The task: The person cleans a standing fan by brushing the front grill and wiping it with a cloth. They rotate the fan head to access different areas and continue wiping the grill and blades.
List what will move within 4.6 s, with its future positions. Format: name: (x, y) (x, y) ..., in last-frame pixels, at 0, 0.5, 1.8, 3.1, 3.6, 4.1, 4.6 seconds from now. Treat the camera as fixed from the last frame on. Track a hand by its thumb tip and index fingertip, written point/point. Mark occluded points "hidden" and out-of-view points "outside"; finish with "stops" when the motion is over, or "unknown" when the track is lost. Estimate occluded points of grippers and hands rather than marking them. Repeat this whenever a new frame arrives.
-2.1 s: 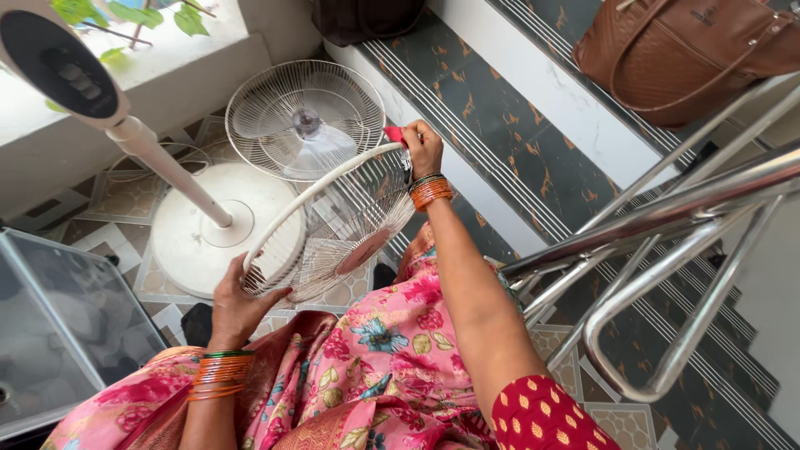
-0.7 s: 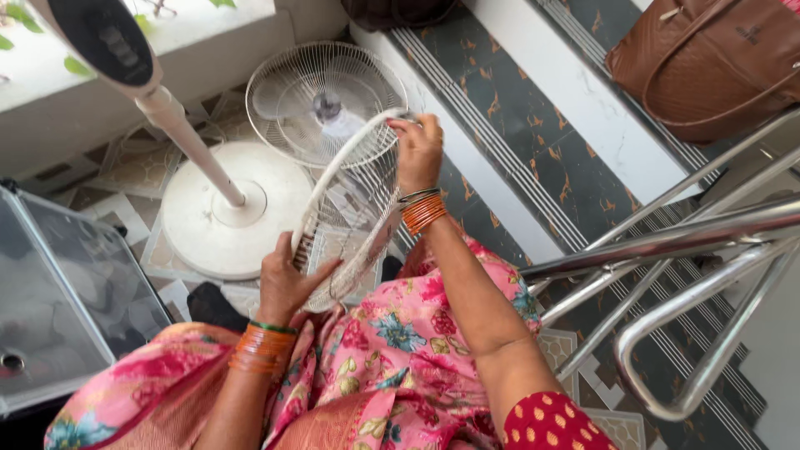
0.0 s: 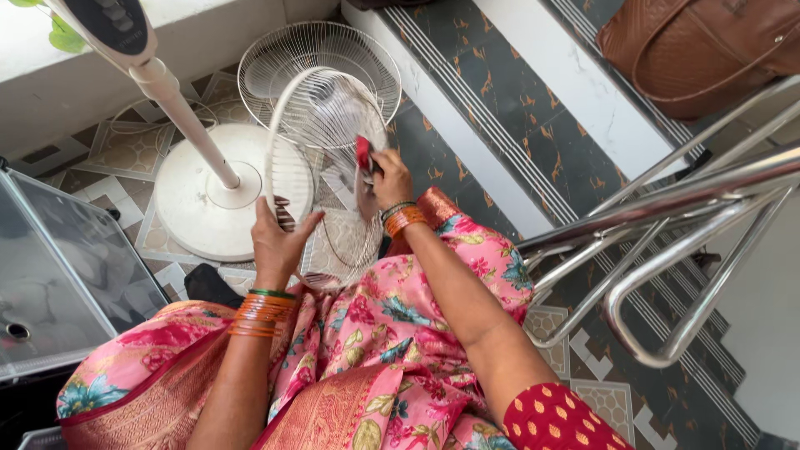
white wire fan grill with center cap: (325, 179) (328, 174) (327, 173) (341, 177) (338, 181) (347, 187) (357, 189)
red, white and black cloth: (366, 153) (312, 177) (381, 177) (344, 135) (368, 144) (370, 127) (359, 112)
left hand: (320, 211)/(283, 206) (304, 205)/(282, 205) (313, 222)/(272, 206) (314, 236)/(275, 204) (312, 240)/(272, 211) (315, 247)/(280, 217) (316, 250)/(285, 220)
right hand: (378, 167)/(372, 150) (337, 201)/(325, 180) (377, 200)/(381, 182) (358, 181)/(359, 143) (382, 171)/(372, 145) (376, 151)/(371, 132) (376, 136)/(364, 122)

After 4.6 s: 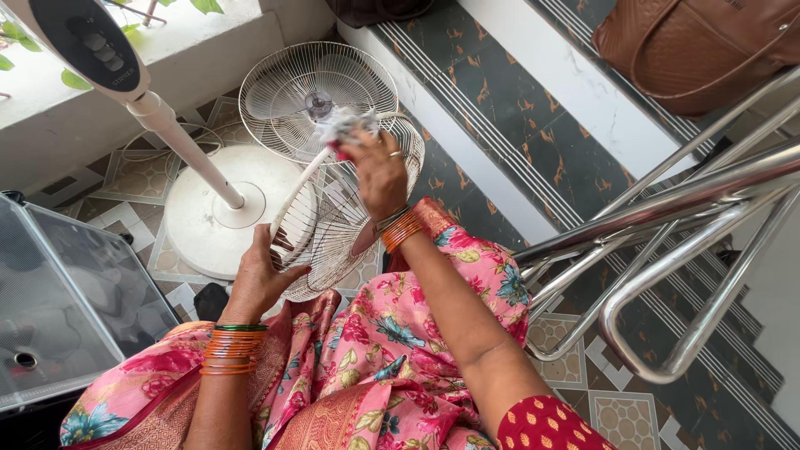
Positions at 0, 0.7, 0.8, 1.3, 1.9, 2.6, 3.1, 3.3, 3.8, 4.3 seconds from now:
white wire fan grill with center cap: (346, 206) (357, 207) (359, 202) (348, 213) (369, 206) (357, 196) (342, 190) (336, 191) (323, 194) (321, 191)
red, white and black cloth: (342, 130) (278, 209) (305, 185) (413, 147) (337, 183) (424, 112) (288, 215) (333, 162) (326, 186) (363, 198)
left hand: (309, 269)/(276, 242) (307, 270)/(280, 236) (309, 271)/(282, 239) (299, 279)/(277, 243) (335, 261)/(300, 227) (330, 253)/(293, 241) (311, 246)/(278, 230) (316, 245)/(278, 236) (314, 246)/(276, 243) (310, 245)/(271, 240)
right hand: (361, 152)/(348, 140) (282, 229)/(270, 220) (305, 200)/(289, 188) (424, 134)/(417, 139) (333, 163)/(341, 161) (438, 118)/(436, 101) (300, 229)/(286, 222) (345, 176)/(341, 149) (339, 198)/(331, 178) (365, 204)/(367, 190)

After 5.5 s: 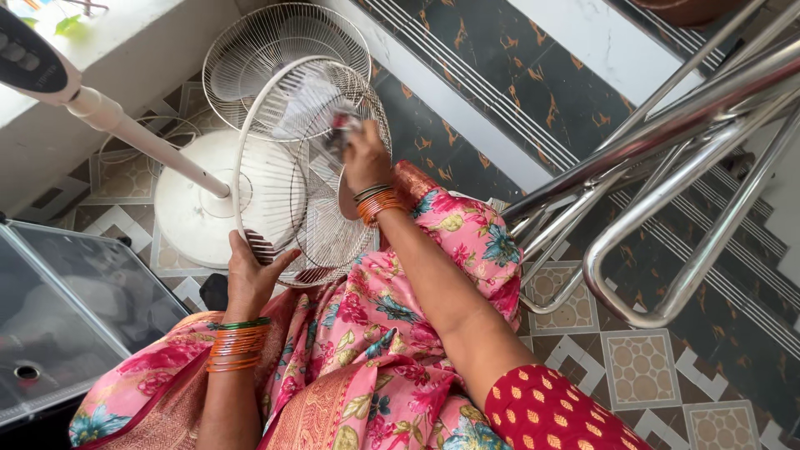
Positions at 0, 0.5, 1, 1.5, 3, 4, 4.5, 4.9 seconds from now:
white wire fan grill with center cap: (312, 171) (319, 175) (331, 178) (331, 183) (345, 206) (313, 197) (336, 200) (286, 226)
red, white and black cloth: (341, 129) (363, 107) (275, 123) (381, 75) hidden (267, 197) (395, 154) (424, 189)
left hand: (295, 252)/(253, 245) (296, 256)/(256, 244) (300, 257)/(262, 245) (295, 260)/(259, 240) (314, 256)/(275, 237) (284, 232)/(247, 227) (320, 245)/(292, 242) (353, 285)/(350, 280)
right hand: (351, 145)/(348, 132) (374, 126)/(368, 112) (278, 148)/(274, 140) (389, 89)/(379, 85) (306, 141)/(323, 149) (272, 216)/(256, 198) (396, 148)/(392, 141) (413, 184)/(426, 164)

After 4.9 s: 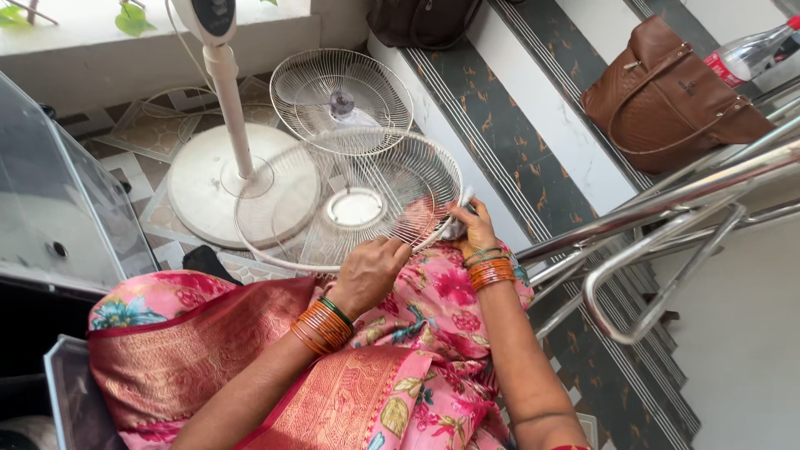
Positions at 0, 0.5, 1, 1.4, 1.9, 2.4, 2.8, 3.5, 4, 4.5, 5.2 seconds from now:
white wire fan grill with center cap: (351, 202) (395, 194) (354, 137) (345, 169) (351, 175) (366, 163) (362, 173) (362, 174) (363, 171) (372, 164) (365, 171)
red, white and black cloth: (458, 215) (511, 204) (539, 160) (418, 137) (349, 189) (352, 194) (355, 209) (355, 202) (351, 228) (364, 185) (356, 187)
left hand: (399, 260)/(399, 255) (271, 177)/(235, 167) (240, 152)/(248, 141) (296, 175)/(284, 165) (328, 180)/(298, 152) (348, 181)/(325, 140) (343, 183)/(315, 150) (344, 186)/(316, 149) (351, 188)/(322, 150) (363, 191)/(337, 149) (351, 182)/(322, 149)
right hand: (454, 207)/(463, 198) (510, 205)/(520, 186) (536, 161)/(548, 147) (429, 143)/(425, 121) (360, 200)/(365, 186) (356, 189)/(357, 184) (361, 206)/(361, 205) (358, 203)/(356, 196) (352, 217)/(349, 218) (360, 186)/(364, 178) (350, 198)/(354, 185)

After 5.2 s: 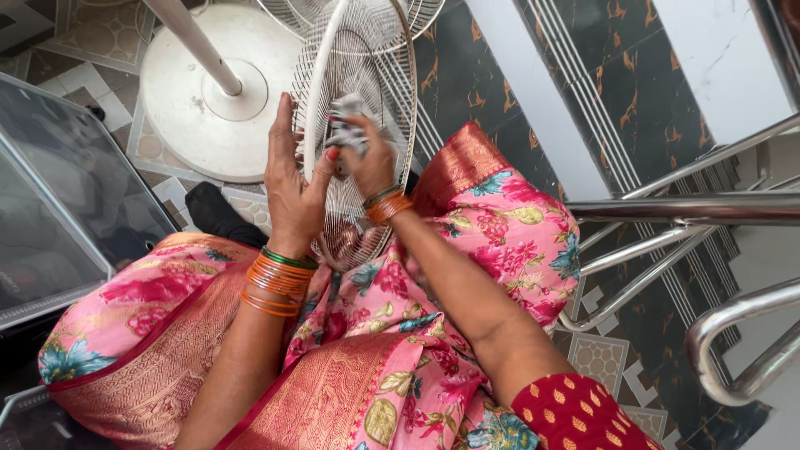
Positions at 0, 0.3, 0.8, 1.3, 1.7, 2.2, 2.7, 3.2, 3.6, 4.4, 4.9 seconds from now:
white wire fan grill with center cap: (355, 127) (362, 119) (382, 115) (383, 134) (390, 130) (359, 108) (386, 103) (388, 114) (385, 114) (410, 112) (390, 113)
red, white and black cloth: (351, 125) (353, 113) (331, 117) (339, 167) (331, 175) (304, 161) (315, 150) (336, 142) (344, 118) (365, 123) (349, 165)
left hand: (334, 149)/(281, 96) (341, 152)/(293, 92) (339, 136)/(310, 85) (341, 144)/(307, 97) (349, 125)/(317, 79) (310, 79)/(283, 45) (356, 106)/(332, 56) (350, 115)/(325, 69) (342, 110)/(315, 66) (377, 140)/(352, 75) (363, 119)/(332, 80)
right hand: (344, 141)/(349, 121) (353, 128)/(355, 112) (319, 117)/(324, 105) (335, 169)/(337, 158) (322, 178)/(315, 156) (307, 168)/(314, 153) (313, 157)/(307, 134) (332, 148)/(338, 126) (357, 134)/(352, 114) (367, 134)/(372, 108) (345, 160)/(347, 149)

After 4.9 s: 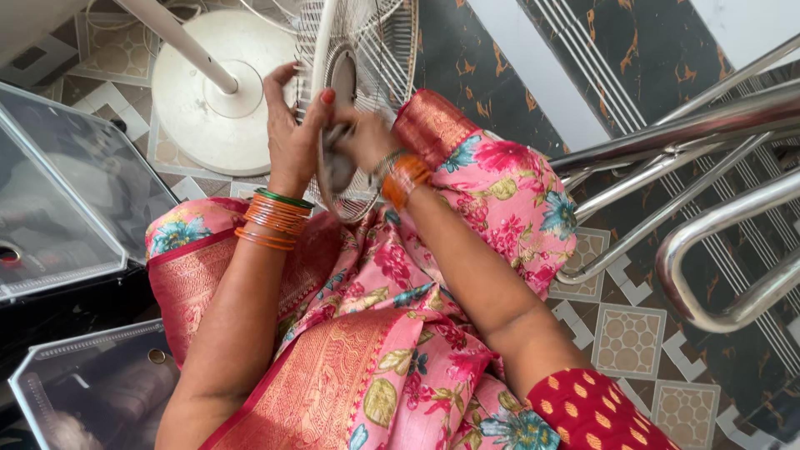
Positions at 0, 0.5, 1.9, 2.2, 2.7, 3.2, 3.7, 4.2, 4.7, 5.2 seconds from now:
white wire fan grill with center cap: (355, 82) (347, 82) (390, 79) (386, 73) (383, 80) (382, 81) (379, 79) (379, 79) (368, 79) (364, 84)
red, white and black cloth: (336, 148) (332, 133) (330, 203) (364, 104) (347, 186) (349, 154) (350, 124) (368, 92) (332, 181) (326, 172)
left hand: (326, 92)/(293, 60) (325, 104)/(274, 60) (360, 135)/(331, 70) (358, 132)/(327, 65) (359, 127)/(321, 65) (357, 131)/(325, 66) (357, 129)/(320, 65) (362, 125)/(323, 65) (344, 114)/(305, 61) (340, 115)/(304, 63)
right hand: (331, 143)/(332, 132) (324, 161)/(320, 147) (317, 170)/(318, 167) (355, 107)/(354, 89) (329, 150)/(331, 153) (324, 193)/(333, 190) (332, 144)/(332, 138) (360, 113)/(367, 100) (336, 192)/(339, 186) (312, 178)/(312, 171)

